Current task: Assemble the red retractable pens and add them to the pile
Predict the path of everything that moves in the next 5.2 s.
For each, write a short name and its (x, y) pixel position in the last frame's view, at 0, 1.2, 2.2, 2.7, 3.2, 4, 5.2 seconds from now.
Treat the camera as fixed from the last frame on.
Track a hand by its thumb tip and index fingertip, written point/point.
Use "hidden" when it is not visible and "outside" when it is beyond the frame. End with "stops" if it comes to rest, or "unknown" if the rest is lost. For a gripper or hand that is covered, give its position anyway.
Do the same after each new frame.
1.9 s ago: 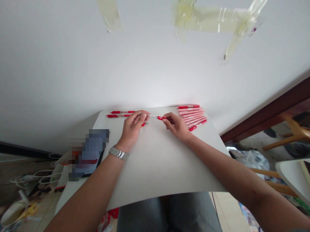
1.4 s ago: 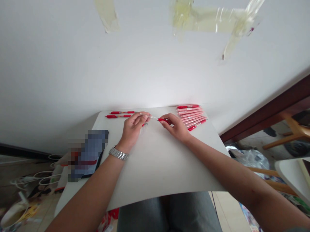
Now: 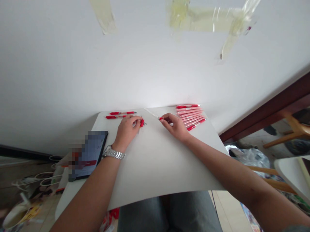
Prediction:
red rubber pen grip: (142, 122) (142, 122) (139, 112) (138, 111) (138, 112) (140, 111) (147, 116)
left hand: (140, 120)/(143, 120) (142, 123)/(144, 118) (140, 118)/(136, 111) (141, 116)/(135, 111) (141, 116)/(135, 111) (142, 116)/(137, 110) (143, 117)/(141, 115)

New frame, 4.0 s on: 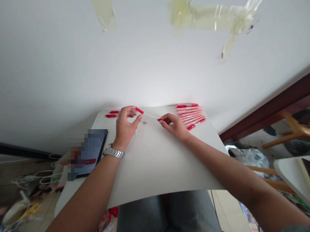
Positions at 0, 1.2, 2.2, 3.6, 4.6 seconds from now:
red rubber pen grip: (139, 110) (147, 115) stops
red ink refill: hidden hidden hidden (133, 112) (125, 109)
left hand: (141, 115)/(137, 109) (142, 116)/(141, 114) (135, 118)/(135, 118) (134, 116)/(133, 115) (124, 107)/(122, 110)

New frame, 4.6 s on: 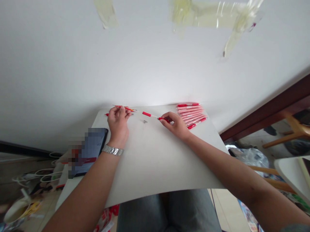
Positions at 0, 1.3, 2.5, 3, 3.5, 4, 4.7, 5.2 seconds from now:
red ink refill: (125, 108) (128, 108) (142, 113) (151, 116) (154, 114) stops
left hand: (125, 106)/(122, 109) (126, 105)/(124, 108) (141, 112)/(138, 113) (142, 113)/(140, 112) (144, 120)/(143, 117) (146, 123)/(147, 119) (145, 123)/(147, 119) (143, 119)/(145, 114)

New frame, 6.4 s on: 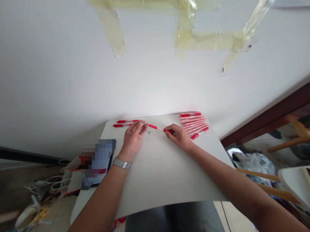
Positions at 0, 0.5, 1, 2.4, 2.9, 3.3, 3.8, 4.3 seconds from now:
silver pen tip cone: (149, 133) (149, 133) (149, 133) (149, 133) (148, 131) (147, 131) (144, 124) (145, 124)
left hand: (143, 123)/(142, 122) (143, 123)/(142, 122) (144, 124)/(143, 123) (145, 125)/(145, 123) (149, 133)/(149, 130) (149, 131)/(149, 130) (144, 124)/(142, 122) (144, 124)/(143, 122)

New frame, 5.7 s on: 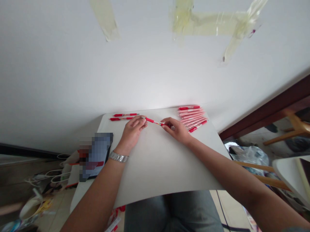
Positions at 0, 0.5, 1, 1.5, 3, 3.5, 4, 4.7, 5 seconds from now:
red rubber pen grip: (150, 121) (151, 120) (152, 120) (151, 120) (150, 119) (149, 119) (150, 119) (152, 123) (156, 127)
left hand: (146, 120)/(144, 117) (147, 121)/(145, 118) (148, 122)/(147, 119) (146, 121)/(145, 118) (144, 119)/(144, 117) (144, 118)/(143, 116) (145, 118)/(144, 116) (153, 124)/(150, 121) (158, 128)/(155, 127)
right hand: (163, 126)/(162, 124) (164, 125)/(164, 123) (166, 122)/(163, 126) (164, 124)/(163, 122) (165, 123)/(164, 124) (163, 124)/(164, 124) (164, 124)/(164, 124) (165, 123)/(166, 120) (168, 119)/(170, 115)

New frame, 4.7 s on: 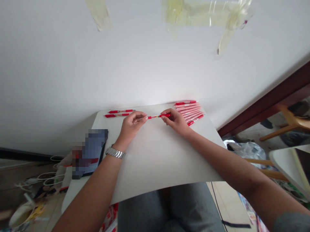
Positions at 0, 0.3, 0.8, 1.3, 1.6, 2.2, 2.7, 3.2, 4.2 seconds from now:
clear pen barrel with red clicker: (156, 117) (159, 118) (162, 123) stops
red rubber pen grip: (148, 118) (152, 122) (158, 133) (160, 135) stops
red ink refill: (154, 117) (157, 119) (161, 126) hidden hidden hidden hidden hidden hidden
silver pen tip cone: hidden hidden (155, 138) (159, 141) stops
left hand: (149, 119)/(147, 117) (154, 123)/(151, 122) (161, 128)/(159, 129) (163, 130)/(162, 129) stops
right hand: (162, 118)/(162, 115) (165, 113)/(167, 111) (164, 114)/(166, 117) (161, 118)/(163, 111) (159, 121)/(162, 108) (159, 120)/(162, 111) stops

